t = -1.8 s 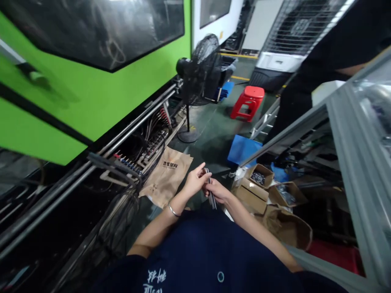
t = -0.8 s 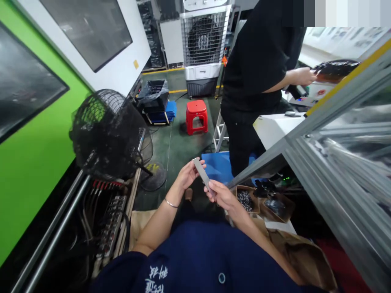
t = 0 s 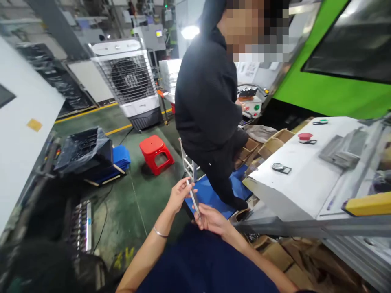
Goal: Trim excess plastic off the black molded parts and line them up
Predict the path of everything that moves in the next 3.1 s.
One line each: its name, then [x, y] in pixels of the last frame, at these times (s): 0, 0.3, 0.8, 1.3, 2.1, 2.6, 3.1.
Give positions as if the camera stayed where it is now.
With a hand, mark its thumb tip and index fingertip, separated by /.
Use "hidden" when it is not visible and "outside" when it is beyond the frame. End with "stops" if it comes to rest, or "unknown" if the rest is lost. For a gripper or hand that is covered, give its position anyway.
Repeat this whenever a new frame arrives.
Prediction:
bundle of flat metal strips: [194, 199] [190, 177] [183, 158] [159, 139] [175, 113] [183, 104] [186, 102]
left hand: [193, 186]/[191, 179] [188, 166]/[184, 164] [184, 148]/[182, 149] [159, 130]/[160, 132] [176, 105]/[178, 111] [186, 99]/[188, 103] [188, 97]/[192, 102]
right hand: [197, 206]/[192, 208] [192, 182]/[190, 186] [181, 163]/[182, 166] [157, 140]/[159, 146] [173, 116]/[173, 120] [180, 104]/[181, 110] [182, 102]/[184, 108]

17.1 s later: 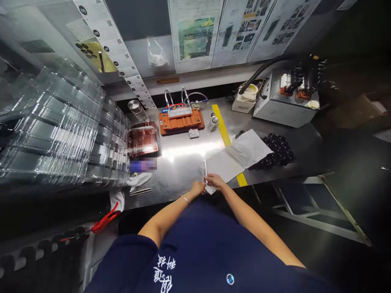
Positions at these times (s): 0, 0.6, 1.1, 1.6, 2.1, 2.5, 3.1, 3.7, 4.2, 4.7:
right hand: [203, 173]/[201, 174] [204, 177]/[204, 177] [204, 190]/[206, 187] [203, 189]/[205, 186] [203, 187]/[205, 185] [204, 188]/[206, 187] [200, 188]/[202, 185] [202, 187]/[204, 184] [206, 183]/[209, 181] [207, 186]/[209, 183]

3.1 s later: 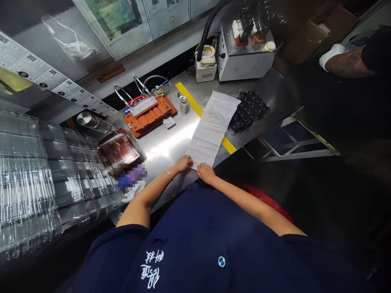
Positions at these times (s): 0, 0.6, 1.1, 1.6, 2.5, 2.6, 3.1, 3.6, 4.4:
long white paper sheet: [213, 130] [212, 131] [214, 131] [215, 132] [212, 135] [212, 135] [216, 135] [213, 135] [214, 140]
right hand: [196, 174]/[197, 169] [198, 172]/[199, 168] [200, 166]/[202, 163] [202, 168]/[203, 165] [203, 168]/[205, 166] [202, 170]/[204, 167] [204, 166]/[205, 162] [203, 167]/[204, 163] [204, 171]/[205, 167]

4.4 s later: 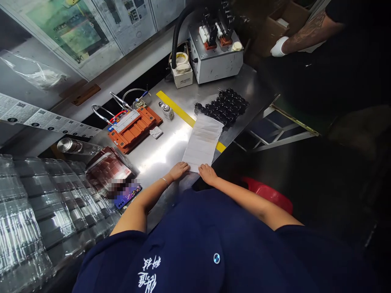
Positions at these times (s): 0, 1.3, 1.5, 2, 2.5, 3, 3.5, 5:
left hand: [189, 173]/[190, 168] [192, 165]/[191, 161] [192, 165]/[192, 161] [194, 173]/[196, 168] [195, 176]/[197, 171] [194, 170]/[195, 165] [195, 172]/[196, 167] [186, 158]/[183, 156]
right hand: [198, 175]/[199, 171] [204, 163]/[205, 159] [204, 159]/[204, 152] [204, 159]/[203, 152] [197, 159]/[194, 150] [197, 160]/[191, 150] [197, 160]/[191, 151] [204, 166]/[205, 163]

